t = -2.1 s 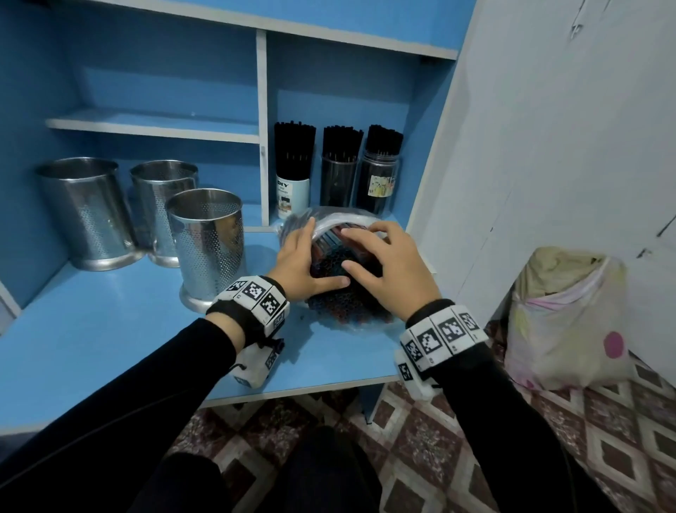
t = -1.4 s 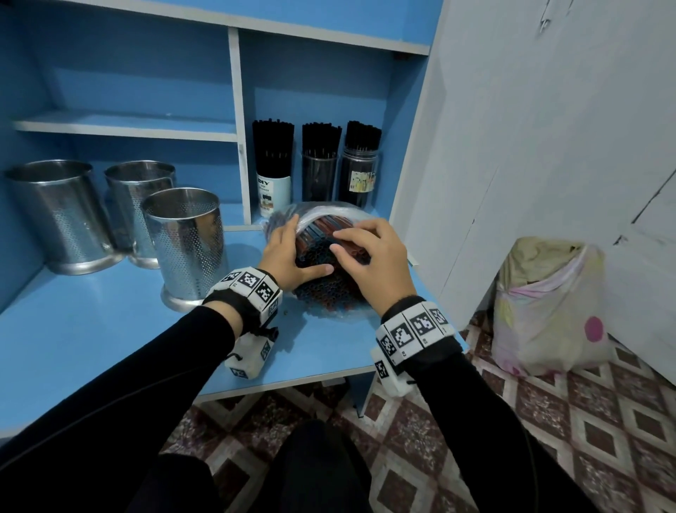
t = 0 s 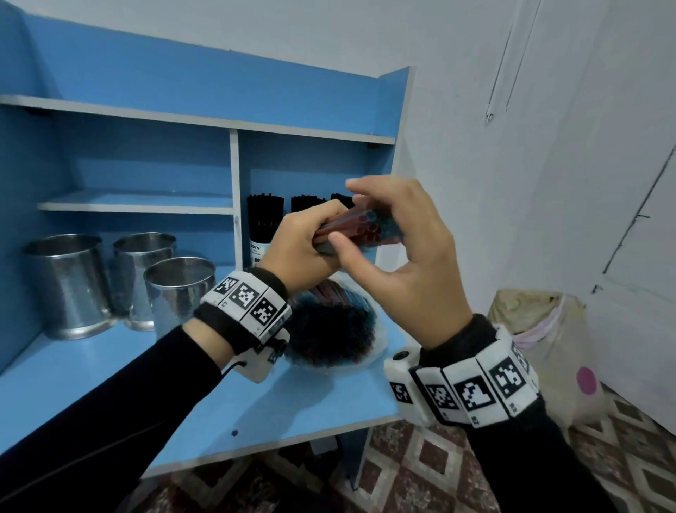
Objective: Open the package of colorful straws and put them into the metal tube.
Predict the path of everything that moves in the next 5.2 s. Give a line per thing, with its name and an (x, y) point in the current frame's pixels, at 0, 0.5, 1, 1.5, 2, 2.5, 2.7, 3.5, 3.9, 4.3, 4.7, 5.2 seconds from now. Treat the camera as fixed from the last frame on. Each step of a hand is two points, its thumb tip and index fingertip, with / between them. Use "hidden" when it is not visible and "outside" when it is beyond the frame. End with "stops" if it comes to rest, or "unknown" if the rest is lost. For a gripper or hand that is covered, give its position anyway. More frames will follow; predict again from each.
clear plastic package of colorful straws: (332, 324) (332, 324) (332, 324) (332, 324) (332, 324) (305, 317) (305, 318) (311, 318) (312, 320) (322, 322) (314, 323) (314, 323)
bunch of red and blue straws: (343, 231) (243, 323) (253, 319) (207, 213) (202, 267) (195, 260) stops
bunch of red and blue straws: hidden hidden hidden hidden hidden hidden hidden hidden hidden (340, 293) (380, 264) (297, 258)
left hand: (348, 243)/(353, 224) (274, 331)/(269, 318) (275, 346)/(277, 308) (211, 293)/(149, 260) (218, 296)/(157, 261) (268, 311)/(264, 298) (292, 317)/(275, 288) (296, 319)/(283, 288) (296, 319)/(283, 288) (338, 313)/(342, 268) (377, 279)/(381, 258) (314, 284)/(310, 279)
right hand: (340, 234)/(352, 189) (234, 289)/(222, 262) (220, 325)/(219, 305) (180, 203)/(192, 201) (189, 283)/(212, 257) (301, 283)/(306, 290) (301, 296)/(296, 284) (317, 311)/(319, 301) (329, 302)/(325, 297) (352, 302)/(343, 295) (368, 271)/(371, 243) (289, 231)/(283, 199)

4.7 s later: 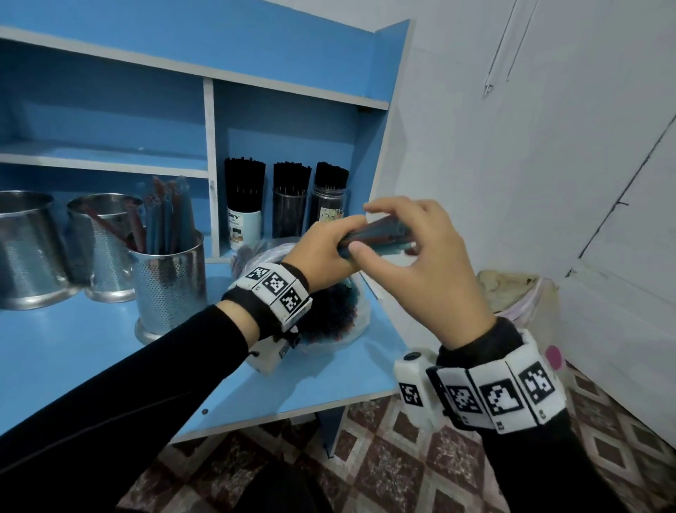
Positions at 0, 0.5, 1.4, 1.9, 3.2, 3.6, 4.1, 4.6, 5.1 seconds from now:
clear plastic package of colorful straws: (320, 299) (320, 299) (320, 299) (320, 299) (280, 291) (284, 295) (289, 294) (292, 295) (306, 300)
bunch of red and blue straws: (368, 239) (275, 229) (238, 228) (189, 186) (185, 223) stops
left hand: (364, 254)/(370, 233) (296, 258)/(291, 252) (215, 273)/(181, 238) (196, 269)/(156, 232) (224, 272)/(204, 262) (278, 289)/(275, 258) (279, 288)/(276, 257) (279, 289)/(276, 260) (333, 298)/(335, 247)
right hand: (356, 245)/(361, 214) (266, 194)/(260, 156) (195, 202)/(199, 200) (159, 145)/(170, 156) (295, 261)/(315, 279) (299, 275)/(290, 260) (315, 268)/(303, 260) (315, 295)/(311, 282) (347, 290)/(330, 281)

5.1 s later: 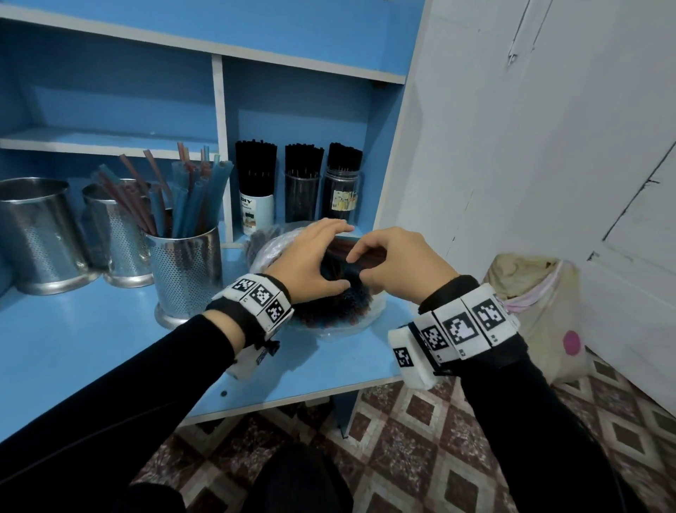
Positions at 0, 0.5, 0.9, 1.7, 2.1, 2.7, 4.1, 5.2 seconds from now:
clear plastic package of colorful straws: (322, 283) (295, 275) (295, 275) (295, 275) (295, 275) (295, 275) (312, 278) (317, 280)
bunch of red and blue straws: (346, 257) (373, 189) (266, 241) (237, 181) (194, 153) (175, 189) hidden hidden
left hand: (350, 281)/(351, 229) (367, 215)/(369, 197) (296, 268)/(290, 238) (219, 247)/(142, 224) (211, 252)/(166, 213) (211, 252)/(159, 209) (302, 278)/(283, 240) (300, 279)/(284, 242)
right hand: (365, 273)/(348, 263) (365, 178)/(373, 132) (259, 188)/(252, 168) (209, 157)/(213, 154) (183, 115)/(199, 124) (119, 162)/(183, 144) (303, 254)/(303, 238) (330, 281)/(335, 271)

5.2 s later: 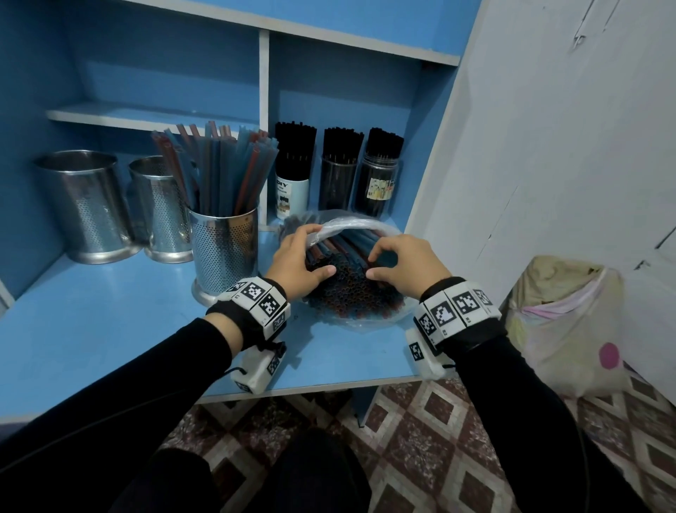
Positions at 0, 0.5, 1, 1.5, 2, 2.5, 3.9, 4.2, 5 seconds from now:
bunch of red and blue straws: hidden hidden (415, 227) (358, 173) (258, 249) (282, 164) (212, 177) (217, 175) hidden
left hand: (334, 267)/(320, 228) (340, 257)/(325, 219) (408, 243)/(410, 238) (377, 200)/(375, 170) (285, 261)/(282, 255) (257, 214)/(189, 169) (250, 222)/(207, 186) (252, 220)/(203, 188) (326, 264)/(326, 231)
right hand: (366, 271)/(371, 261) (391, 270)/(385, 257) (415, 238)/(413, 206) (375, 119)/(381, 68) (222, 221)/(267, 152) (246, 125)/(254, 126) (180, 130)/(185, 102) (207, 123)/(210, 89) (338, 244)/(353, 235)

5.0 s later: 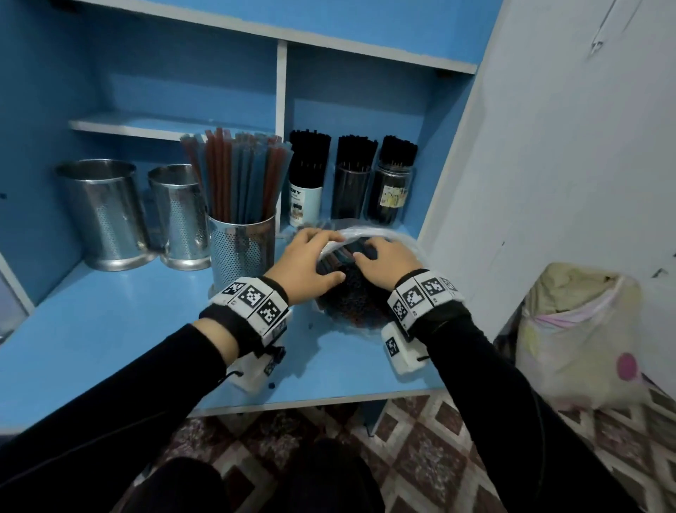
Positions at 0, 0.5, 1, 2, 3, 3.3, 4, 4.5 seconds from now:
clear plastic package of colorful straws: (359, 277) (358, 275) (357, 277) (377, 279) (343, 272) stops
bunch of red and blue straws: hidden hidden hidden (396, 266) (330, 181) (272, 262) (286, 184) (262, 131)
left hand: (343, 273)/(343, 240) (341, 273)/(343, 244) (341, 273)/(343, 244) (370, 273)/(383, 232) (339, 217)/(328, 217) (305, 274)/(300, 258) (279, 237)/(217, 194) (270, 239)/(233, 194)
right hand: (355, 253)/(368, 244) (367, 267)/(357, 257) (384, 267)/(367, 259) (412, 302)/(405, 287) (321, 153)/(340, 60) (259, 215)/(259, 186) (259, 154)/(264, 153) (245, 79)/(258, 88)

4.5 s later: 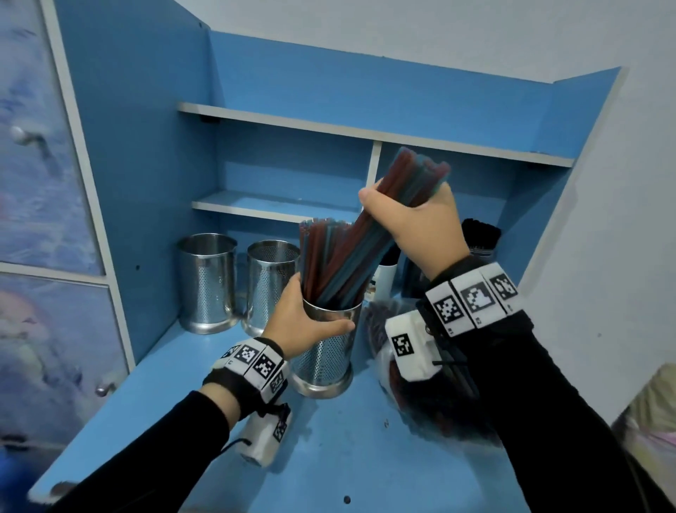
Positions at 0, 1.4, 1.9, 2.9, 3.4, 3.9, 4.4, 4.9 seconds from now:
clear plastic package of colorful straws: (428, 376) (428, 376) (428, 376) (441, 377) (441, 375) (444, 377) (470, 396) (517, 425)
bunch of red and blue straws: (370, 235) (324, 271) hidden hidden hidden hidden hidden hidden
bunch of red and blue straws: hidden hidden hidden hidden hidden hidden (522, 384) (576, 317)
left hand: (354, 326)/(321, 276) (355, 326)/(316, 275) (348, 325)/(299, 280) (422, 361)/(428, 343) (419, 360)/(421, 340) (419, 360)/(421, 339) (514, 405)/(523, 353) (565, 332)/(577, 334)
right hand: (361, 191)/(371, 198) (313, 222)/(309, 214) (393, 246)/(384, 236) (437, 366)/(423, 339) (448, 368)/(431, 348) (481, 378)/(461, 359) (543, 417)/(516, 392) (627, 290)/(667, 228)

